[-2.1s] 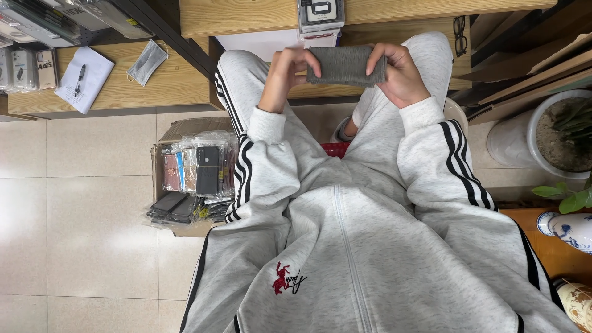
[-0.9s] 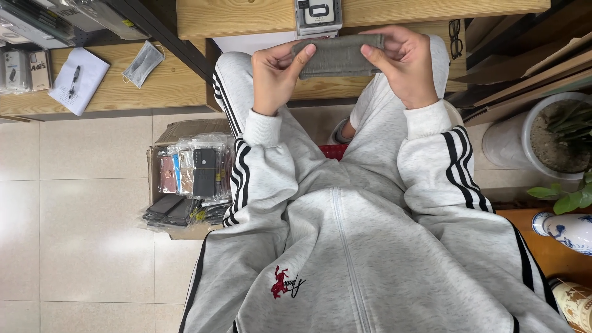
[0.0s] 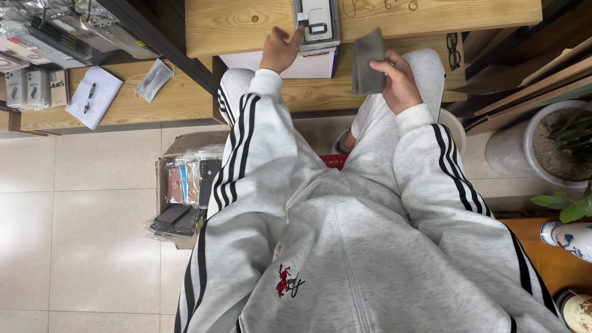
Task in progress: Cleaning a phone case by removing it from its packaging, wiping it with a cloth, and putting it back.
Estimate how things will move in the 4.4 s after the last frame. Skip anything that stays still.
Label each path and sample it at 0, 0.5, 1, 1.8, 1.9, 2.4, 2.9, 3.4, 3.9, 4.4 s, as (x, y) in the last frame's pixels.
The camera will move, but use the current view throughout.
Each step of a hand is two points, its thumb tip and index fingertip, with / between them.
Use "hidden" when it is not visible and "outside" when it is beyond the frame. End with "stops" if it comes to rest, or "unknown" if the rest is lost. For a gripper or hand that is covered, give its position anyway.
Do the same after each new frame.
gray cleaning cloth: (368, 62) (372, 63) (377, 62) (356, 58) (340, 62) (327, 88) (310, 109) (320, 95) (333, 66) (311, 93)
phone case in clear and white IRIS box: (316, 13) (313, 15) (312, 16) (320, 108) (319, 109) (301, 105) (287, 94) (301, 103) (303, 110) (281, 94)
left hand: (303, 27)/(289, 38) (305, 35)/(293, 48) (294, 34)/(285, 42) (321, 124)/(329, 108) (321, 124)/(330, 103) (290, 96)/(315, 87) (264, 97)/(296, 85) (280, 100)/(315, 89) (312, 104)/(329, 94) (284, 96)/(292, 87)
right hand: (371, 63)/(376, 60) (376, 61)/(384, 58) (374, 61)/(384, 52) (358, 65)/(369, 44) (358, 72)/(349, 54) (320, 102)/(309, 82) (307, 129)/(289, 120) (317, 110)/(303, 92) (339, 83)/(337, 59) (323, 105)/(312, 86)

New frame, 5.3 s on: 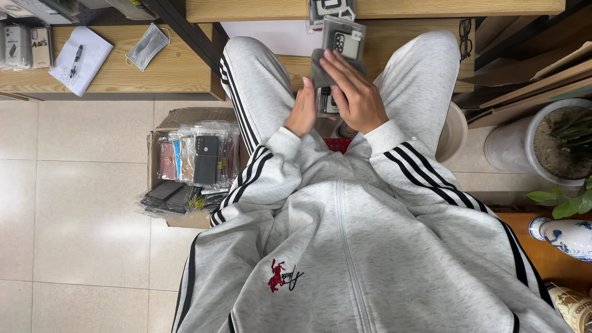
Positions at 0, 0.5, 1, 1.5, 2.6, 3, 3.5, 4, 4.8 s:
gray cleaning cloth: (331, 68) (341, 55) (332, 62) (362, 40) (338, 71) (360, 52) (374, 47) (354, 58) (344, 67)
phone case in clear and white IRIS box: (339, 67) (346, 69) (343, 65) (350, 73) (295, 48) (330, 57) (342, 66) (322, 54) (305, 49)
left hand: (308, 77)/(331, 91) (334, 103)/(341, 79) (333, 99)/(332, 84) (335, 103)/(345, 76) (294, 76)/(289, 52) (319, 87)/(321, 60) (325, 93)/(328, 64) (314, 85)/(317, 61) (307, 69)/(300, 57)
right hand: (335, 83)/(324, 61) (348, 73)/(337, 49) (344, 75)/(330, 56) (369, 59)/(368, 31) (343, 70)/(337, 55) (365, 53)/(360, 40) (378, 45)/(370, 37) (356, 58)/(347, 49) (345, 65)/(339, 60)

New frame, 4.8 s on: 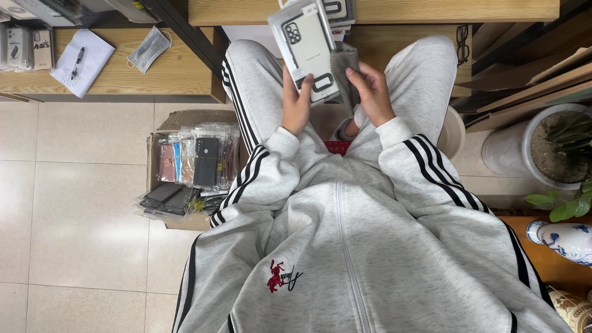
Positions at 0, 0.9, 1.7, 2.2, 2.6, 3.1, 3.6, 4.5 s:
gray cleaning cloth: (345, 70) (368, 59) (323, 80) (328, 76) (352, 53) (328, 73) (323, 74) (339, 63)
phone case in clear and white IRIS box: (306, 53) (338, 68) (315, 62) (327, 62) (341, 75) (329, 64) (330, 66) (335, 69)
left hand: (308, 72)/(301, 60) (334, 88)/(327, 74) (297, 68)/(325, 63) (300, 73)/(330, 70) (323, 81)/(346, 78) (306, 75)/(334, 76) (317, 83)/(333, 73) (316, 81)/(336, 79)
right hand: (346, 68)/(340, 64) (362, 55)/(362, 46) (326, 91)/(313, 72) (331, 90)/(317, 70) (353, 70)/(348, 44) (331, 89)/(322, 68) (340, 82)/(326, 64) (344, 80)/(337, 55)

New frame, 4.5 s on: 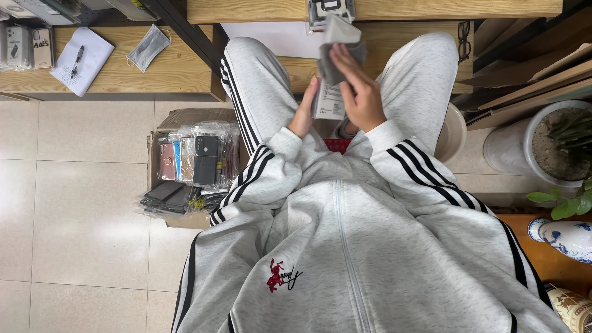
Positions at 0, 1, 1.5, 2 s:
gray cleaning cloth: (339, 61) (338, 63) (356, 45) (331, 70)
phone case in clear and white IRIS box: (335, 67) (321, 60) (332, 66) (318, 58)
left hand: (315, 79)/(335, 77) (293, 72)/(316, 63) (303, 73)/(326, 68) (290, 68)/(312, 59)
right hand: (344, 77)/(336, 53) (347, 75)/(338, 51) (362, 61)/(360, 32) (333, 85)/(322, 67)

